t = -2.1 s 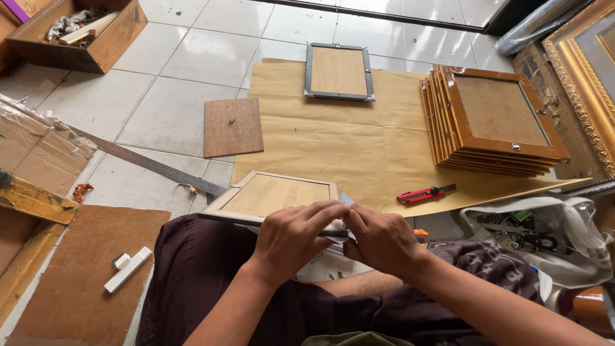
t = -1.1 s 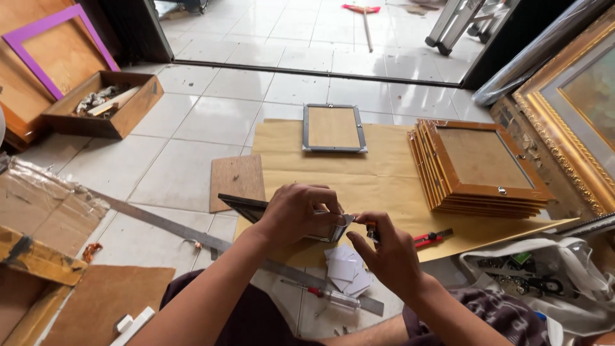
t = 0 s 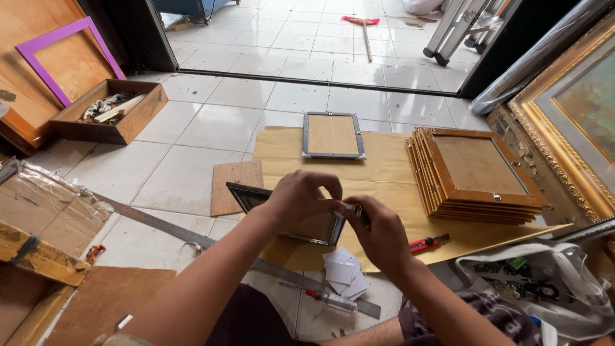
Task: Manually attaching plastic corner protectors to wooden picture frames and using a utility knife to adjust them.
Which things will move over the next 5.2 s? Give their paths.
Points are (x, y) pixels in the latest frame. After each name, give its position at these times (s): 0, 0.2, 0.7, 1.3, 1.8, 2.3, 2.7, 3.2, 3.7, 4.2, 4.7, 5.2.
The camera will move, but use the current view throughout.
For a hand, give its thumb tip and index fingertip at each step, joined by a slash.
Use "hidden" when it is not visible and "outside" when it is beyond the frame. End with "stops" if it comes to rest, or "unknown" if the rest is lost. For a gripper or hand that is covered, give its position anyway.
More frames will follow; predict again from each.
dark picture frame with pale wooden back: (288, 213) (281, 214) (268, 243) (268, 239) (266, 236) (265, 235) (266, 232) (287, 241) (296, 237) (304, 230) (297, 192) (290, 210)
orange and metal stapler: (361, 213) (361, 215) (371, 244) (347, 240) (333, 247) (328, 249) (333, 243) (338, 236) (354, 252) (359, 282) (374, 223) (353, 250)
white corner protector: (346, 207) (342, 211) (332, 262) (332, 257) (331, 256) (326, 257) (327, 255) (333, 287) (341, 279) (346, 258) (355, 227) hidden
left hand: (345, 207)/(336, 202) (332, 210)/(336, 202) (328, 258)/(328, 248) (325, 255)/(326, 246) (325, 255)/(327, 244) (325, 255)/(322, 227) (325, 256)/(325, 231) (282, 227)/(258, 204) (256, 241)/(236, 235) (275, 238)/(264, 233) (311, 202)/(299, 153) (305, 198)/(298, 187)
right hand: (341, 211)/(344, 201) (341, 217)/(342, 205) (372, 222)/(356, 239) (342, 255)/(343, 235) (335, 266)/(326, 237) (328, 261)/(323, 242) (326, 258)/(327, 244) (318, 241)/(317, 227) (347, 258)/(348, 250) (309, 284)/(301, 262) (356, 216)/(353, 204) (346, 252)/(348, 248)

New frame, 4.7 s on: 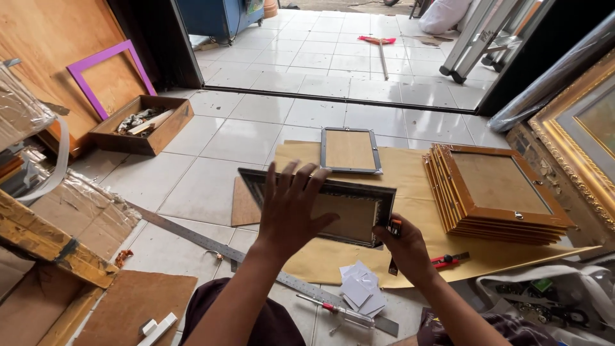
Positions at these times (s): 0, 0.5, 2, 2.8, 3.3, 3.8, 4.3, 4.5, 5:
dark picture frame with pale wooden back: (322, 207) (313, 224) (312, 219) (311, 219) (311, 218) (311, 217) (312, 220) (311, 219) (305, 229)
orange and metal stapler: (395, 240) (373, 267) (389, 238) (381, 239) (391, 233) (387, 237) (386, 233) (387, 233) (392, 258)
white corner protector: hidden hidden (366, 208) (369, 203) (368, 206) (368, 207) (367, 209) (367, 210) (369, 231)
left hand: (335, 216)/(326, 171) (328, 213)/(322, 202) (377, 217)/(356, 203) (370, 213)/(351, 206) (373, 215)/(350, 204) (369, 212)/(353, 205) (368, 215)/(353, 206) (368, 217)/(354, 205) (368, 229)/(370, 220)
right hand: (377, 233)/(374, 221) (366, 269)/(367, 264) (373, 220)/(376, 220) (368, 233)/(379, 210) (375, 223)/(376, 214) (372, 229)/(382, 210) (370, 223)/(374, 208) (369, 223)/(371, 212) (372, 246)/(371, 238)

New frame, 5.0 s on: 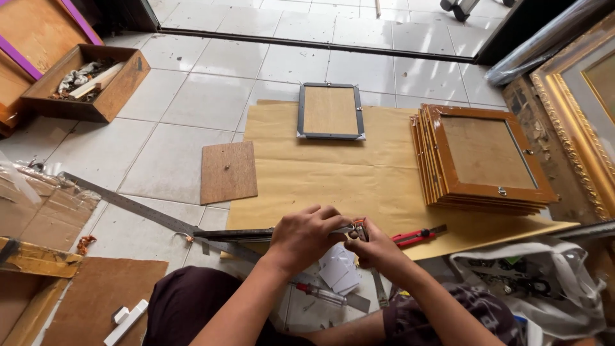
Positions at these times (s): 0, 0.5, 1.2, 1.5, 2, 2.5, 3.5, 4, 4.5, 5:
dark picture frame with pale wooden back: (271, 235) (262, 246) (260, 249) (258, 248) (258, 246) (252, 244) (262, 222) (271, 217) (277, 210) (279, 208)
orange and metal stapler: (368, 255) (372, 252) (375, 269) (374, 265) (374, 263) (354, 256) (357, 211) (361, 204) (355, 226) (356, 205)
white corner protector: (344, 229) (333, 264) (335, 267) (336, 266) (335, 265) (330, 259) (333, 228) (336, 221) (336, 212) (342, 208)
left hand: (342, 232)/(344, 221) (336, 271)/(329, 260) (329, 279)/(324, 264) (330, 275)/(327, 245) (330, 271)/(328, 247) (328, 265)/(317, 251) (335, 233)/(325, 226) (338, 222)/(329, 213) (342, 211)/(337, 203) (339, 208)/(335, 195)
right hand: (347, 243)/(347, 230) (364, 227)/(369, 254) (343, 277)/(330, 246) (335, 276)/(332, 250) (328, 270)/(338, 256) (340, 263)/(335, 253) (346, 230)/(345, 227) (347, 217)/(347, 216) (346, 221)/(340, 200) (342, 208)/(343, 196)

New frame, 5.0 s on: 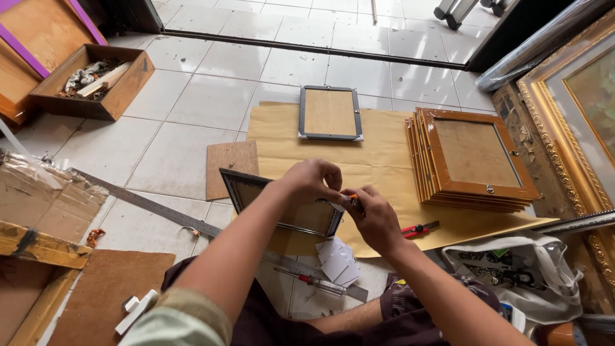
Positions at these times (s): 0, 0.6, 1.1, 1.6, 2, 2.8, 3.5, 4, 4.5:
dark picture frame with pale wooden back: (283, 204) (274, 216) (263, 235) (261, 240) (260, 241) (259, 238) (254, 226) (257, 220) (291, 195)
orange and metal stapler: (355, 202) (377, 235) (367, 235) (361, 257) (359, 259) (357, 256) (334, 237) (333, 216) (377, 222)
white corner protector: (341, 204) (338, 220) (332, 249) (328, 264) (328, 267) (327, 259) (316, 227) (316, 216) (356, 224)
left hand: (339, 204)/(335, 192) (335, 219)/(334, 213) (328, 249)/(329, 243) (319, 264)/(324, 254) (318, 265)/(323, 257) (315, 265)/(321, 245) (303, 243)/(304, 222) (192, 220)/(159, 226) (336, 182)/(304, 174)
right hand: (341, 204)/(343, 193) (367, 212)/(357, 201) (361, 210)/(369, 230) (335, 271)/(323, 241) (332, 273)/(322, 248) (326, 271)/(323, 251) (321, 240)/(316, 231) (319, 219)/(319, 213) (363, 219)/(366, 213)

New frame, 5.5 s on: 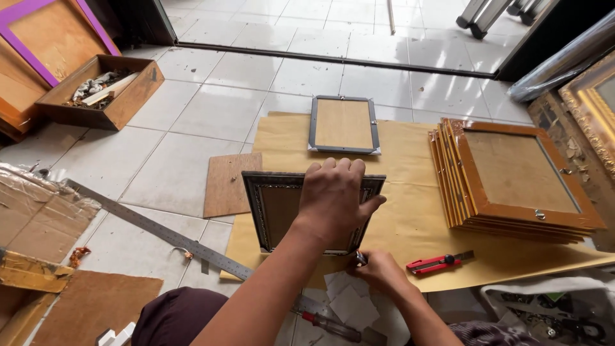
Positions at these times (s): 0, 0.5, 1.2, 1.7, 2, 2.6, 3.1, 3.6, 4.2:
dark picture frame with pale wooden back: (309, 212) (313, 228) (302, 218) (301, 223) (303, 219) (295, 230) (307, 278) (310, 281) (311, 289)
orange and metal stapler: (360, 259) (436, 255) (410, 222) (401, 231) (401, 232) (396, 235) (366, 214) (336, 213) (352, 232)
white corner protector: (264, 251) hidden hidden hidden hidden hidden (285, 221) (279, 220) (274, 226)
white corner protector: hidden (401, 238) (387, 184) (371, 210) (368, 199) (388, 212) (358, 232) (332, 231) (333, 234)
left hand: (380, 197)/(352, 182) (354, 221)/(351, 205) (369, 222)/(344, 198) (370, 227)/(357, 202) (371, 211)/(353, 196) (338, 222)/(347, 217) (339, 313)/(341, 311) (344, 322)/(350, 323) (364, 337)/(360, 334)
right hand: (353, 274)/(355, 270) (422, 234)/(418, 236) (401, 199)/(400, 185) (381, 214)/(382, 209) (380, 213)/(385, 207) (396, 219)/(401, 208) (352, 212)/(348, 223) (329, 223)/(341, 227) (323, 231)/(333, 232)

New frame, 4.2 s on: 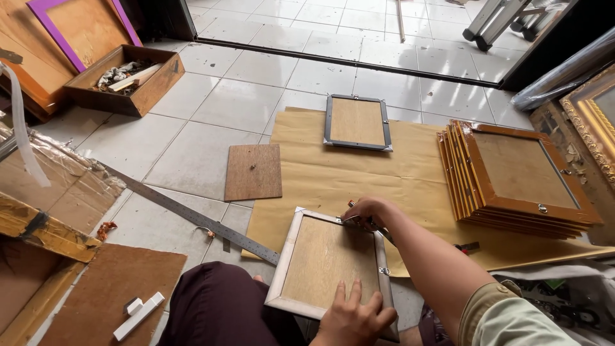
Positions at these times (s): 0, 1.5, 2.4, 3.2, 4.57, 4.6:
dark picture frame with pale wooden back: (332, 269) (327, 257) (352, 196) stops
orange and metal stapler: (370, 221) (390, 223) (426, 216) (434, 214) (427, 212) (426, 211)
white corner protector: (352, 222) (360, 209) (417, 184) (410, 186) stops
left hand: (384, 311)/(381, 308) (371, 284)/(372, 278) (398, 202)/(399, 176) (406, 195)/(395, 180) (412, 192)/(396, 179) (412, 192)/(396, 179)
right hand: (342, 219)/(352, 220) (353, 198)/(358, 208) (419, 198)/(423, 193) (411, 202)/(423, 204) (408, 200)/(419, 184) (407, 200)/(418, 184)

